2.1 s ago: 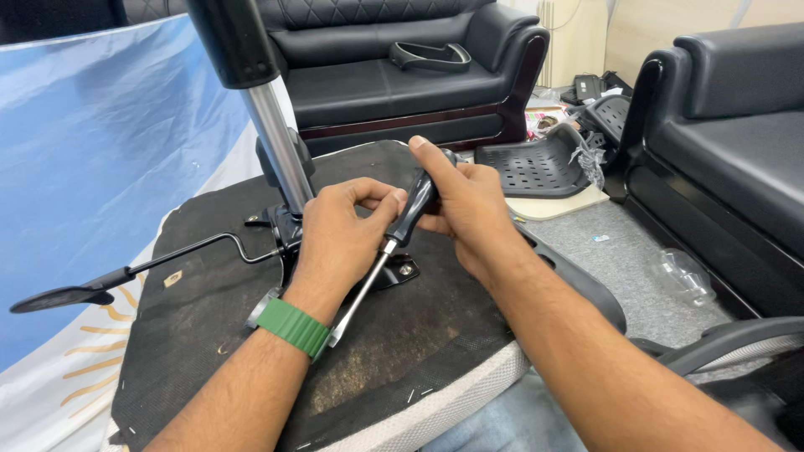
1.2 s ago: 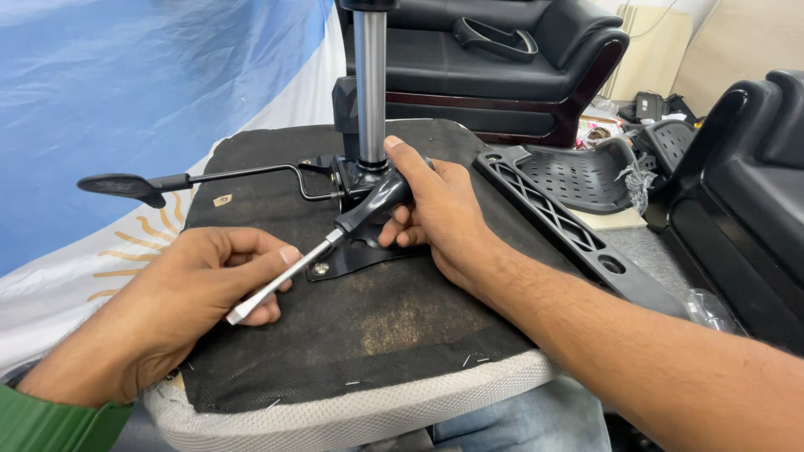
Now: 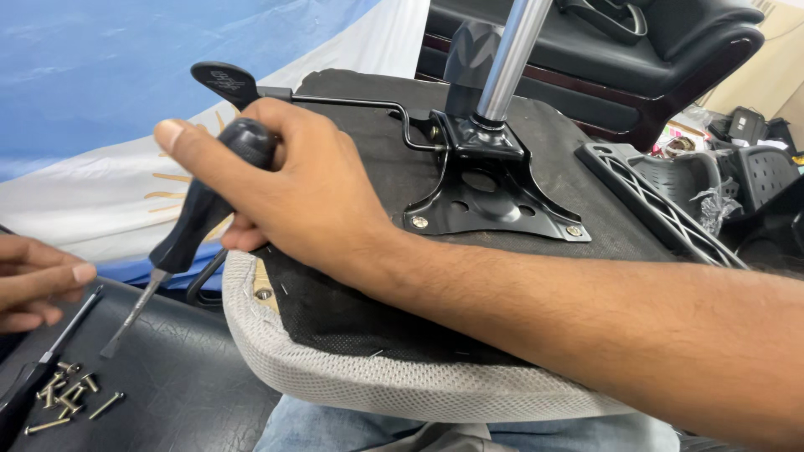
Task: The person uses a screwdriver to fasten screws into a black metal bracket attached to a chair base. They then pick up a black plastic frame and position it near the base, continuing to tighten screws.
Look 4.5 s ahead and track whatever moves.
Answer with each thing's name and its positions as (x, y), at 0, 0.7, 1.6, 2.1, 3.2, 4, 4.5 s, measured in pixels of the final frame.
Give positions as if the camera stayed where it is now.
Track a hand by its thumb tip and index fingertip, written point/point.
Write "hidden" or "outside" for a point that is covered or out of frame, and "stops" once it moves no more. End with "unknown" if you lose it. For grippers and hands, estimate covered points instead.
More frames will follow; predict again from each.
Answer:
black-handled flathead screwdriver: (176, 249) (134, 277) (138, 276) (141, 277) (240, 218) (380, 159) (452, 144)
left hand: (96, 286)/(85, 298) (89, 338)/(71, 338) (70, 376)/(61, 367) (66, 393)/(45, 386) (294, 205)/(305, 216) (396, 185)/(385, 132) (429, 122)/(386, 127)
right hand: (168, 143)/(221, 178) (91, 221)/(166, 225) (104, 217)/(179, 227) (114, 218)/(180, 220) (283, 80)/(284, 141) (437, 11)/(407, 70) (536, 8)/(492, 66)

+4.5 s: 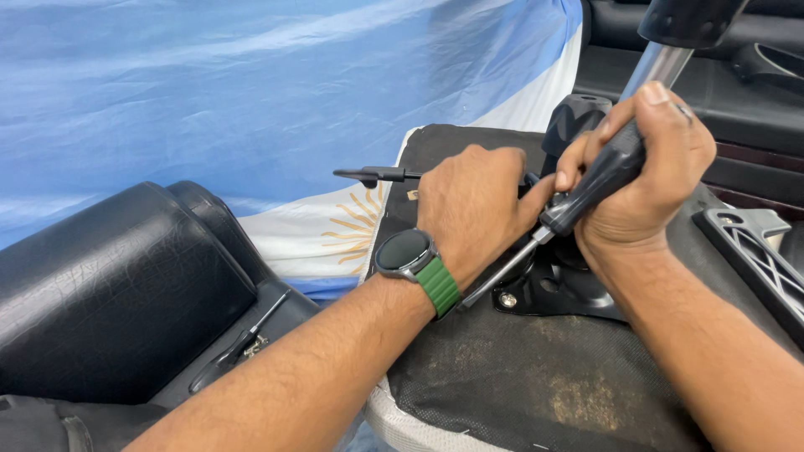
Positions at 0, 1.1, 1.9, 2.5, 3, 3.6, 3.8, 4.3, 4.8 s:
black-handled flathead screwdriver: (563, 216) (780, 210) outside outside outside outside outside outside outside
left hand: (545, 190)/(504, 192) (670, 129)/(633, 165) (730, 149)/(678, 95) (783, 280)/(713, 226) (780, 246)/(723, 197) (785, 238)/(737, 199) stops
right hand: (652, 103)/(607, 149) outside outside outside outside outside outside outside outside

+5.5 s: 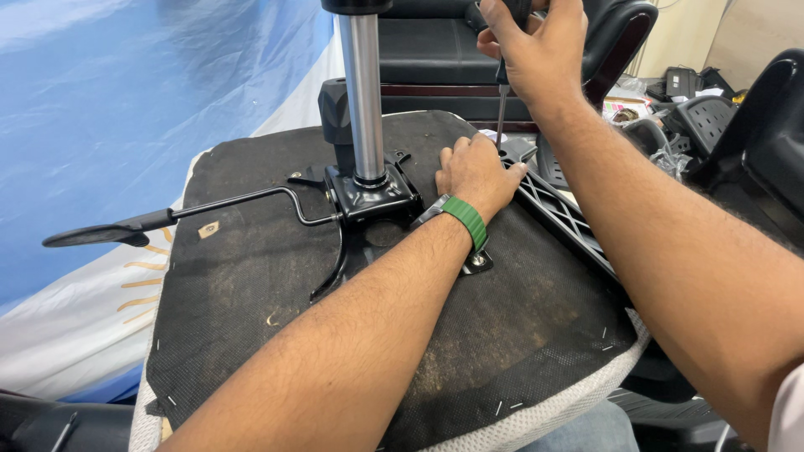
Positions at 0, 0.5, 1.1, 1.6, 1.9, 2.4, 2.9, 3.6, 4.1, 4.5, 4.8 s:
black-handled flathead screwdriver: (504, 73) (502, 74) (487, 60) (497, 83) (498, 82) (505, 66) (517, 63) (517, 61) (518, 62) (509, 58) (509, 60)
right hand: (487, 0)/outside (489, 10)/outside (465, 21)/outside (483, 16)/(511, 8) (488, 12)/(503, 12) (496, 15)/(537, 2) (504, 10)/outside (510, 6)/outside (527, 7)/outside (500, 6)/outside (507, 4)/outside

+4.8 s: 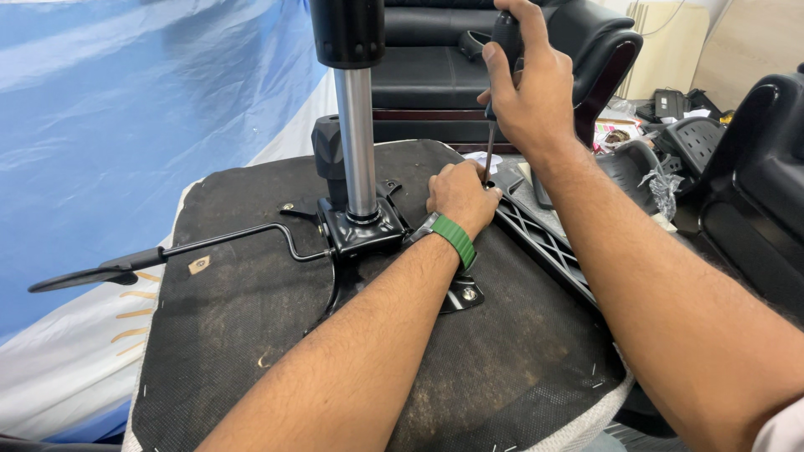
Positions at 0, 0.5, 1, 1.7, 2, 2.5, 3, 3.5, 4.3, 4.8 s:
right hand: (491, 48)/(501, 2) (496, 49)/outside (485, 46)/(503, 3) (494, 44)/(515, 2) (517, 49)/(513, 3) (511, 54)/outside (504, 48)/outside (494, 59)/outside (496, 48)/(526, 0) (499, 56)/(522, 16)

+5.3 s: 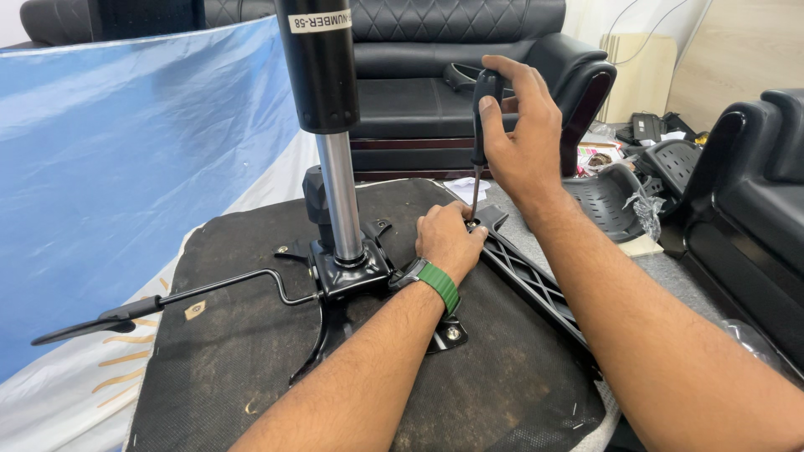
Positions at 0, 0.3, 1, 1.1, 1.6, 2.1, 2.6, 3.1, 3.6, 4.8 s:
right hand: (490, 104)/(490, 62) (469, 110)/(491, 64) (460, 113)/(490, 64) (473, 116)/(494, 69) (477, 110)/(491, 63) (468, 112)/(487, 63) (471, 106)/(490, 68) (496, 99)/(503, 63) (475, 102)/(493, 52) (475, 104)/(493, 50)

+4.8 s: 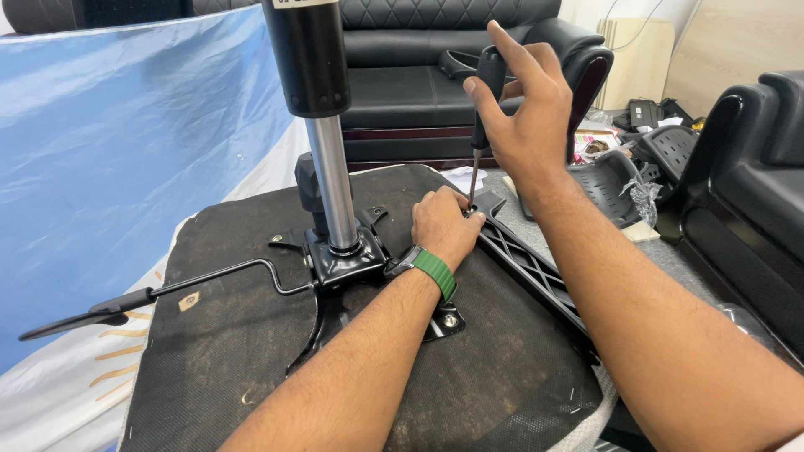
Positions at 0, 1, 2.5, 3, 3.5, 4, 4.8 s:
left hand: (482, 217)/(463, 205) (482, 216)/(464, 203) (472, 204)/(466, 193) (477, 179)/(478, 173) (477, 182)/(475, 177) (470, 189)/(473, 182) (472, 193)/(469, 186)
right hand: (471, 84)/(490, 26) (475, 79)/(491, 42) (495, 76)/(493, 40) (465, 101)/(496, 39) (449, 147)/(473, 148) (456, 137)/(463, 135) (468, 133)/(475, 111)

